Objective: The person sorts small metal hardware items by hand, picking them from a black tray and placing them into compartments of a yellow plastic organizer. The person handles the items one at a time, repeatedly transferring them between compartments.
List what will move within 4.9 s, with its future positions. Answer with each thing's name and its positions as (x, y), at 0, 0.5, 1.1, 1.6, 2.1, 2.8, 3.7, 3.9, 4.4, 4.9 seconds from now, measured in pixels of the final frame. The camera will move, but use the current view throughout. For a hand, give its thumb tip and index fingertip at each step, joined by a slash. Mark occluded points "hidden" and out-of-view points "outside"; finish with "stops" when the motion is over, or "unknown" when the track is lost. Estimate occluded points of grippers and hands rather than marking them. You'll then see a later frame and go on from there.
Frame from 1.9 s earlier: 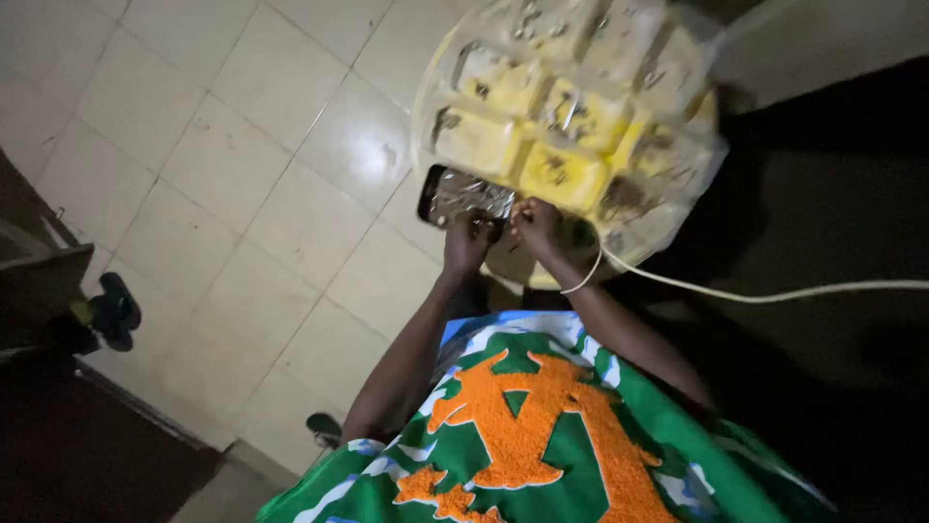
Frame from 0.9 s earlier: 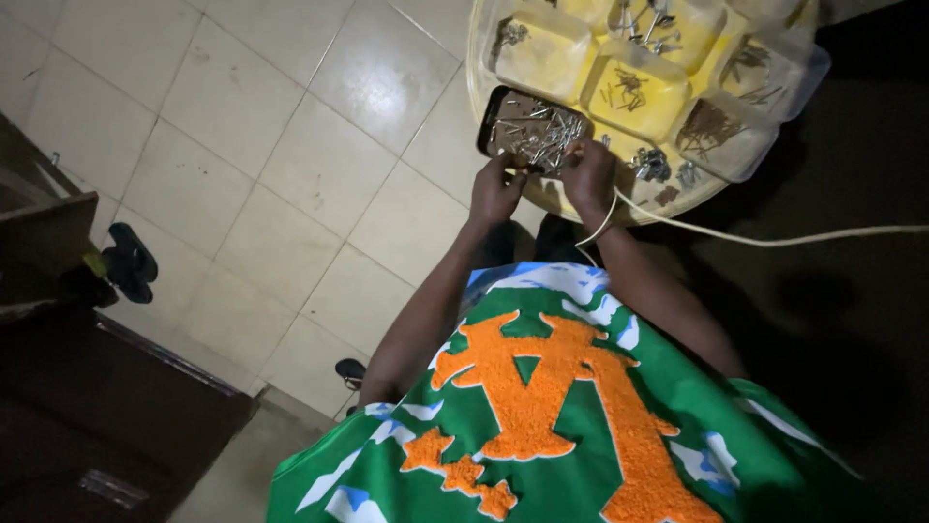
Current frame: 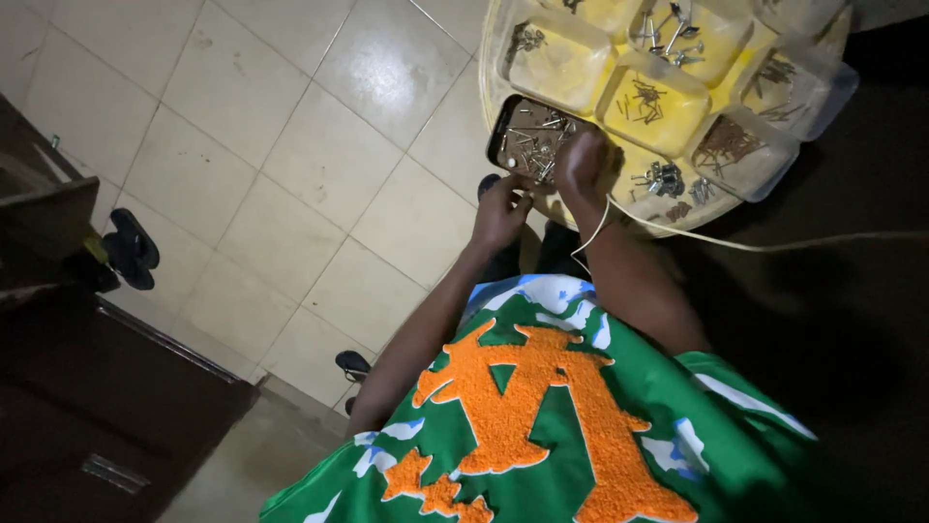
small metal screw: hidden (565, 160) (599, 180) (670, 165) (666, 168) (648, 134) hidden hidden hidden hidden
left hand: (529, 197)/(529, 184) (527, 195)/(527, 182) (539, 200)/(541, 185) (582, 193)/(584, 186) (625, 205)/(626, 194) (632, 175)/(625, 159) (496, 200)/(490, 189) stops
right hand: (571, 146)/(576, 144) (571, 146)/(568, 146) (607, 185)/(606, 177) (685, 163)/(676, 158) (678, 159)/(670, 163) (660, 119)/(659, 119) (542, 175)/(539, 174) (543, 177)/(540, 175) (550, 161)/(545, 157) (543, 170)/(537, 166)

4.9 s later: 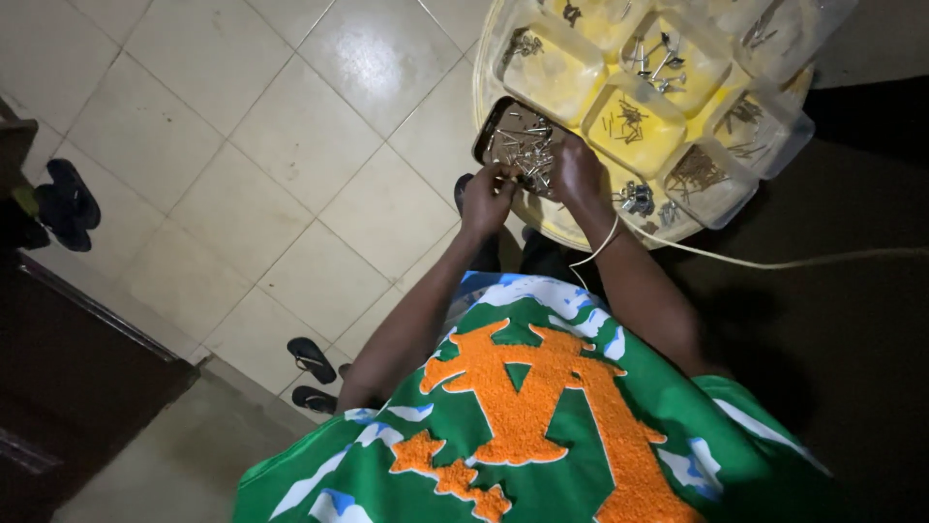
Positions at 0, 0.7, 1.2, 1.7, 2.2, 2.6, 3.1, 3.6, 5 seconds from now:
small metal screw: hidden (562, 152) (609, 155) (667, 166) (710, 87) hidden hidden hidden hidden
left hand: (514, 181)/(514, 172) (520, 181)/(516, 172) (554, 181)/(551, 168) (630, 179)/(630, 171) (701, 146)/(699, 131) (633, 183)/(631, 170) (548, 188)/(545, 180) (510, 180)/(505, 164) (523, 185)/(523, 172)
right hand: (560, 161)/(554, 156) (565, 153)/(562, 152) (609, 155)/(610, 148) (682, 148)/(680, 148) (728, 81)/(728, 76) (663, 144)/(658, 141) (568, 172)/(565, 168) (533, 182)/(531, 178) (567, 159)/(566, 152)

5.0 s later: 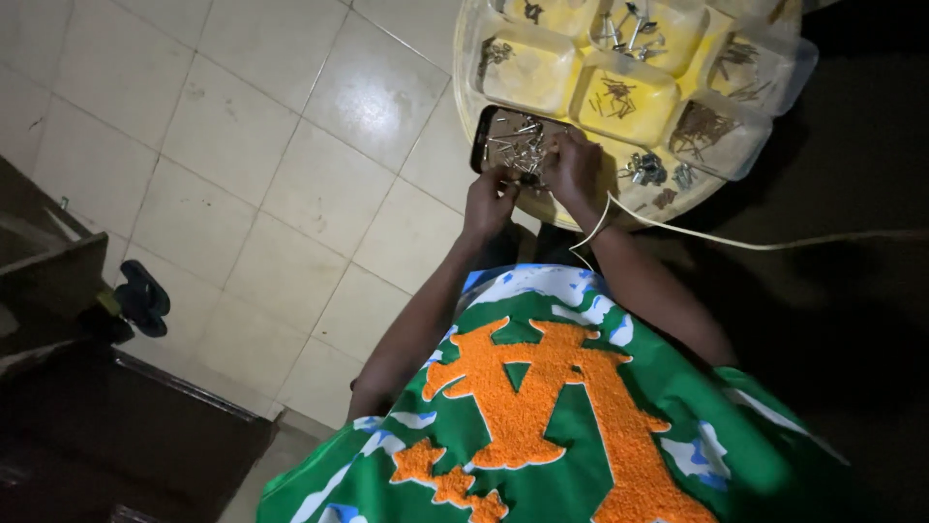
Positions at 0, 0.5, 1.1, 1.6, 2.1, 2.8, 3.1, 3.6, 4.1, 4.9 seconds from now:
small metal screw: hidden hidden hidden hidden hidden hidden hidden (518, 124) (543, 145) (611, 151)
left hand: (515, 186)/(513, 174) (517, 186)/(513, 174) (515, 182)/(511, 171) (505, 185)/(499, 174) (493, 180)/(492, 170) (486, 179)/(485, 167) (486, 180)/(486, 169) (485, 182)/(484, 170) (504, 181)/(498, 169) (555, 179)/(552, 173)
right hand: (553, 151)/(551, 145) (549, 141)/(555, 145) (560, 143)/(553, 137) (542, 147)/(536, 140) (551, 150)/(545, 139) (522, 127)/(513, 120) (512, 133)/(506, 129) (517, 128)/(514, 128) (546, 142)/(544, 141) (613, 149)/(612, 144)

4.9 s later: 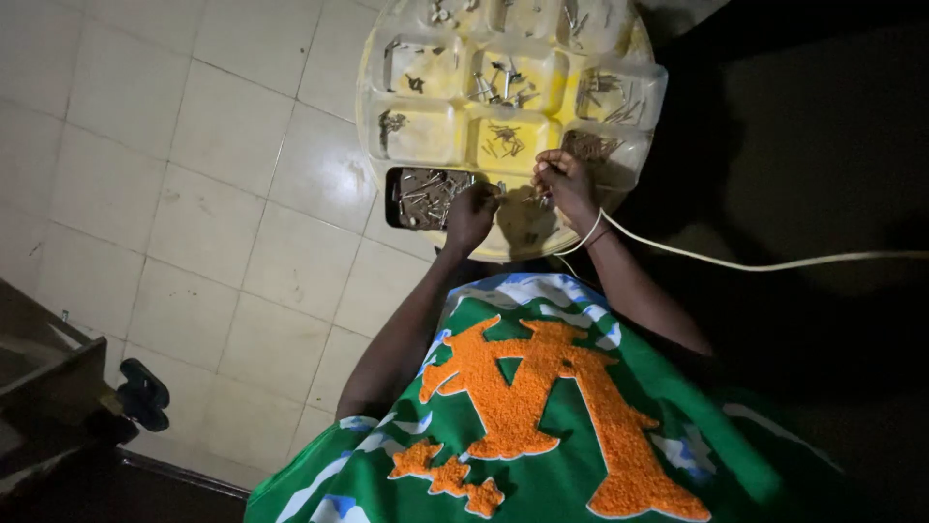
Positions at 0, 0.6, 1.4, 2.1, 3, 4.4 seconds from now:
small metal screw: (541, 167) (566, 158) (509, 174) (451, 138) hidden hidden
left hand: (497, 200)/(494, 196) (535, 192)/(533, 188) (496, 198)/(493, 195) (421, 172)/(422, 166) (425, 187)/(422, 180) (457, 203)/(454, 198)
right hand: (542, 165)/(540, 161) (562, 161)/(562, 156) (512, 181)/(511, 175) (456, 134)/(454, 132) (456, 177)/(455, 179) (486, 182)/(482, 179)

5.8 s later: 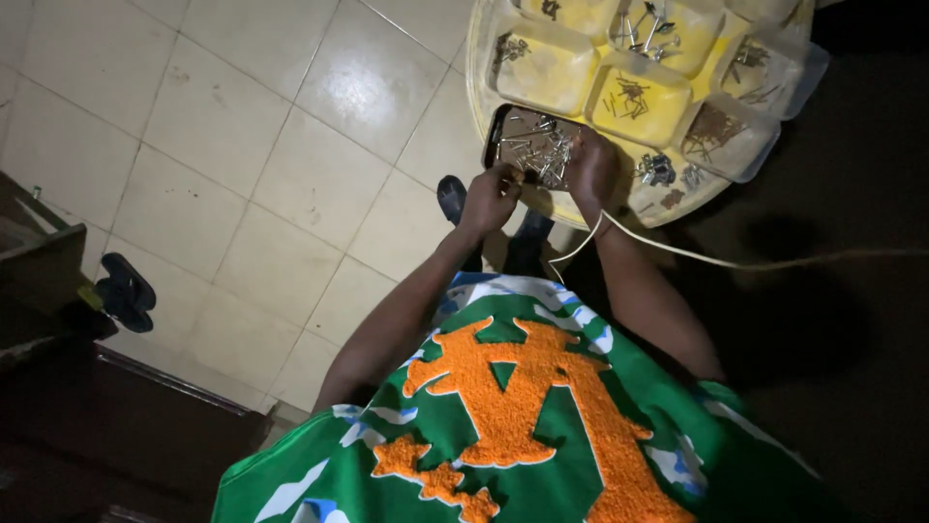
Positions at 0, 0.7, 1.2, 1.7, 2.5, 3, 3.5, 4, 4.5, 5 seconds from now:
small metal screw: hidden hidden (568, 168) (583, 159) (658, 150) (714, 78) hidden hidden hidden hidden
left hand: (518, 186)/(519, 174) (515, 187)/(516, 176) (526, 182)/(526, 171) (529, 169)/(526, 162) (657, 171)/(653, 159) (656, 144)/(657, 129) (538, 184)/(542, 174) (518, 190)/(519, 182) stops
right hand: (579, 142)/(579, 133) (571, 148)/(572, 141) (565, 166)/(564, 164) (579, 155)/(577, 157) (666, 140)/(662, 143) (713, 77)/(714, 72) (554, 167)/(551, 170) (558, 187)/(557, 183) (572, 174)/(570, 166) (572, 152)/(571, 143)

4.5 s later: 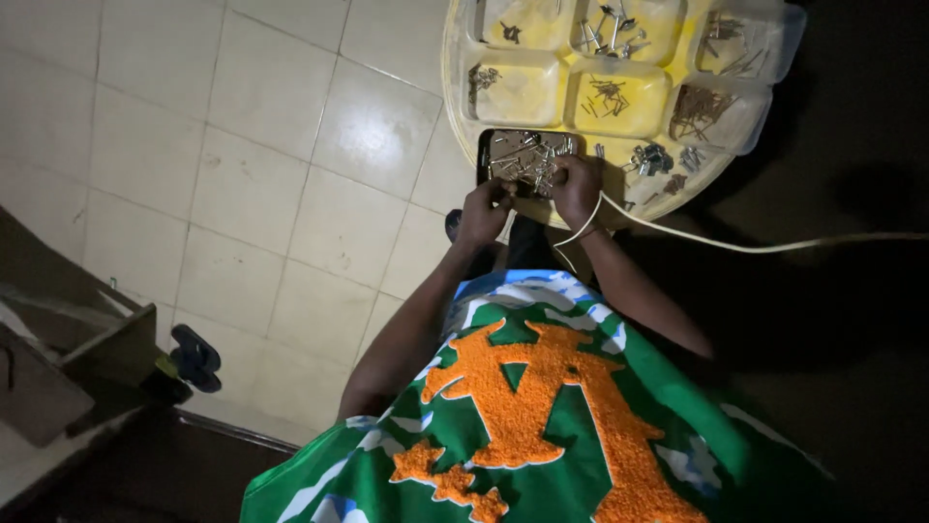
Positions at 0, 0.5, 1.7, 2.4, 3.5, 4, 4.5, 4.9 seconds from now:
thin metal nail: hidden hidden (553, 156) (616, 134) hidden hidden hidden hidden
thin metal nail: hidden hidden hidden hidden hidden hidden (556, 175) (612, 131)
left hand: (509, 198)/(509, 186) (511, 193)/(510, 182) (521, 190)/(521, 175) (588, 161)/(584, 153) (574, 164)/(567, 163) (508, 186)/(504, 181) (523, 181)/(519, 179) (563, 167)/(557, 163)
right hand: (560, 170)/(557, 162) (557, 150)/(555, 141) (562, 165)/(557, 151) (621, 132)/(620, 129) (591, 140)/(588, 139) (535, 154)/(533, 153) (558, 172)/(556, 169) (613, 132)/(612, 133)

